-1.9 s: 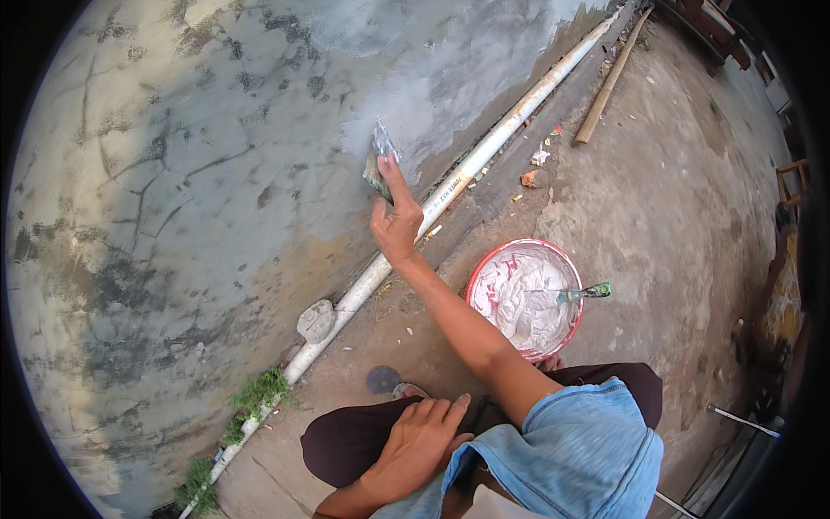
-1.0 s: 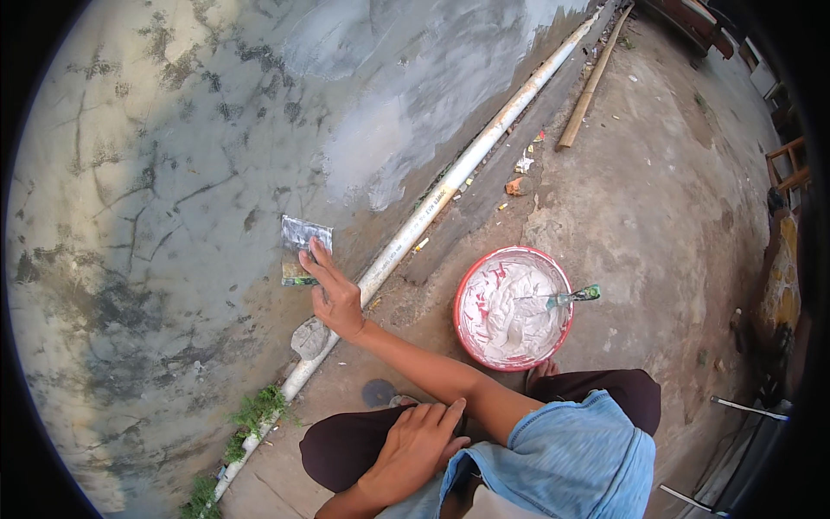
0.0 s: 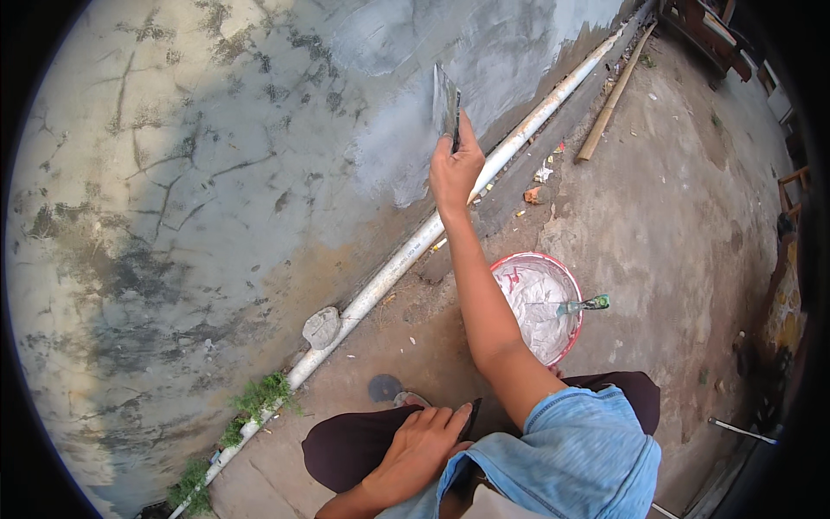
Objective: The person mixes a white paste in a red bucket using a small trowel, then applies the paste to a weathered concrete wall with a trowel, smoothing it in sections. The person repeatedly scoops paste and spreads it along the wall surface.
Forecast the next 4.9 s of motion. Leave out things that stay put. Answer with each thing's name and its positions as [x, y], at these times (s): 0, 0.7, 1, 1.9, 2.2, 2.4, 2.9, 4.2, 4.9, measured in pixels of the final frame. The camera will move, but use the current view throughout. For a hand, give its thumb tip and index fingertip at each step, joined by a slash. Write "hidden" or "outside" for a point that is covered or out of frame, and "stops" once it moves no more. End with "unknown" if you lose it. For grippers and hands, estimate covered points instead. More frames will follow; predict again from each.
flat rectangular metal plastering scraper: [446, 106] outside [393, 44] [422, 10] outside outside outside [359, 111] [353, 101]
left hand: [469, 442]/[467, 403] [463, 428]/[456, 390] [464, 413]/[459, 378] [462, 386]/[452, 355] [460, 382]/[447, 353] [459, 380]/[447, 350] [463, 378]/[452, 347] [471, 378]/[462, 348] [470, 381]/[462, 351]
right hand: [435, 152]/[442, 114] [506, 7]/outside [420, 67]/[411, 36] [447, 37]/outside [536, 5]/outside outside outside [403, 134]/[398, 97] [401, 118]/[392, 85]

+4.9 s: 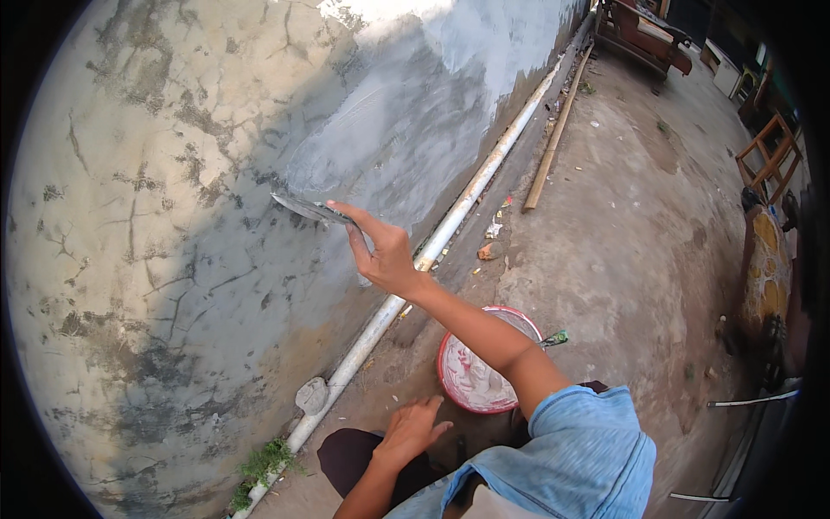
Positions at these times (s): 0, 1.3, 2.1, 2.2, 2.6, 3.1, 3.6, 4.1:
flat rectangular metal plastering scraper: [313, 211] [428, 68] [414, 46] [463, 26] [301, 135] [420, 81] [479, 89] [359, 152]
right hand: [354, 221]/[342, 195] [434, 95]/[437, 69] [426, 79]/[428, 50] [458, 49]/[462, 28] [358, 142]/[339, 113] [410, 114]/[416, 82] [474, 113]/[484, 94] [390, 181]/[378, 145]

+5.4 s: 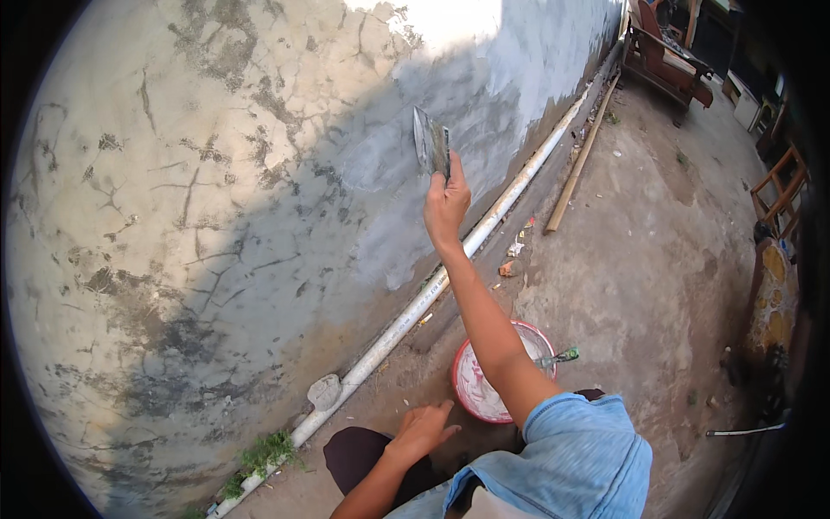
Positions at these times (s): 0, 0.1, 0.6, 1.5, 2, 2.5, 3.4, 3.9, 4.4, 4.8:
flat rectangular metal plastering scraper: [431, 144] [360, 185] [501, 94] [482, 91] [445, 142] [417, 159] [421, 136] [470, 97] [468, 122] [474, 97]
right hand: [431, 181]/[431, 150] [385, 210]/[380, 175] [496, 116]/[499, 98] [487, 118]/[489, 97] [461, 168]/[456, 140] [435, 175]/[426, 144] [443, 164]/[430, 134] [467, 129]/[471, 98] [473, 155]/[472, 122] [483, 123]/[481, 99]

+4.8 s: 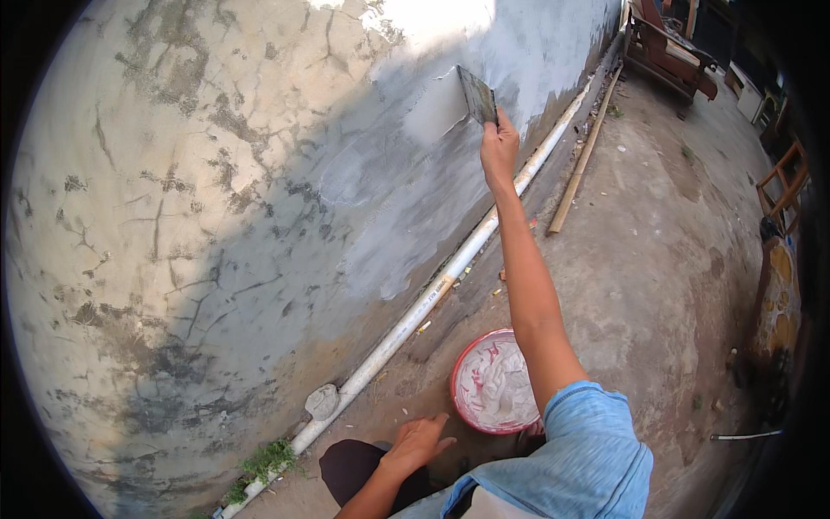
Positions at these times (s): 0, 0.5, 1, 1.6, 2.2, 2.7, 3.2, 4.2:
flat rectangular metal plastering scraper: [477, 97] [376, 195] [493, 85] [511, 99] [446, 164] [383, 207] [524, 131] [498, 85]
left hand: [453, 442]/[443, 418] [453, 441]/[444, 417] [454, 440]/[444, 416] [452, 438]/[442, 416] [457, 438]/[447, 415] [461, 437]/[453, 414] [457, 441]/[447, 418] [447, 461]/[443, 438]
right hand: [487, 125]/[485, 99] [415, 213]/[394, 178] [498, 110]/[500, 89] [510, 120]/[508, 102] [463, 182]/[458, 157] [392, 239]/[383, 203] [512, 147]/[514, 136] [490, 107]/[494, 92]

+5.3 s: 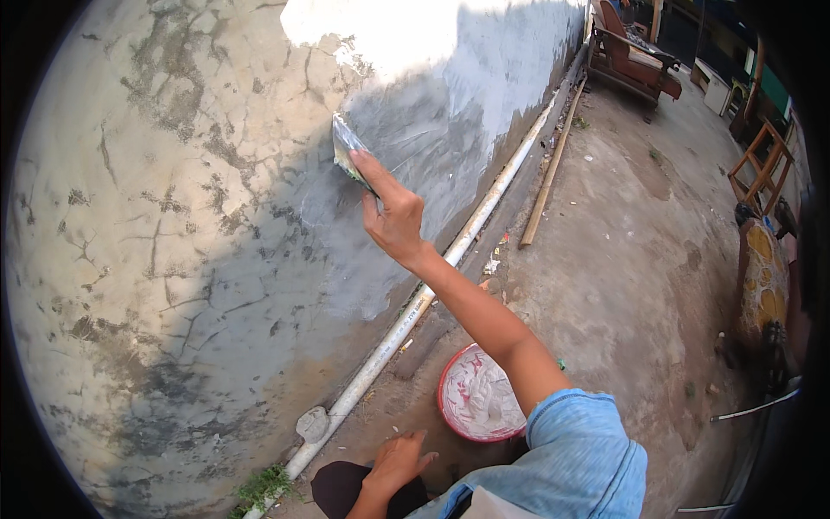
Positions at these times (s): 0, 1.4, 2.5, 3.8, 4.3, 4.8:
flat rectangular metal plastering scraper: [351, 153] [266, 193] [221, 279] [214, 185] [368, 61] [409, 31]
right hand: [378, 183]/[365, 151] [290, 235]/[276, 186] [268, 295]/[225, 269] [259, 218]/[220, 181] [368, 98]/[367, 59] [411, 65]/[409, 37]

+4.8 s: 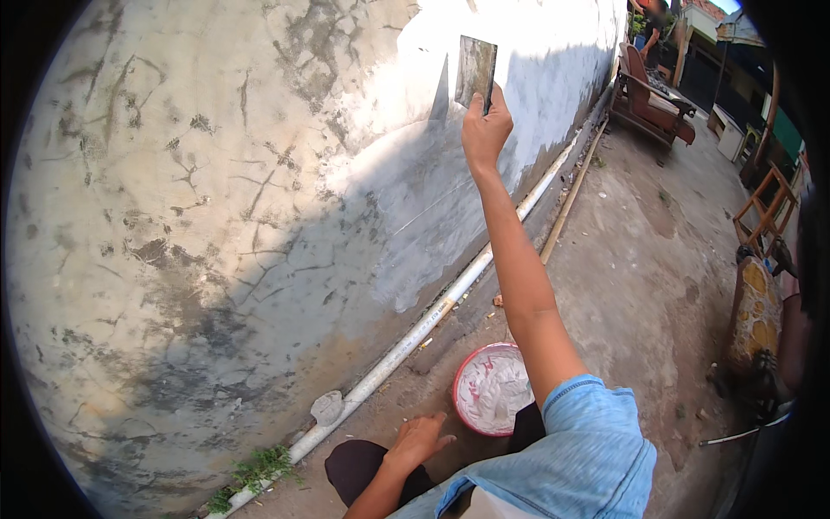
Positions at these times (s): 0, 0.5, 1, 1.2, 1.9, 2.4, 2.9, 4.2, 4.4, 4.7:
flat rectangular metal plastering scraper: [475, 74] [378, 82] [259, 111] [316, 95] [366, 61] [280, 116] [450, 40] outside outside [226, 107]
right hand: [472, 101]/[473, 78] [414, 99]/[409, 72] [290, 156]/[273, 111] [369, 130]/[356, 90] [388, 98]/[382, 65] [326, 152]/[304, 120] [452, 64]/[454, 47] [466, 23]/outside [430, 18]/outside [267, 141]/[230, 113]

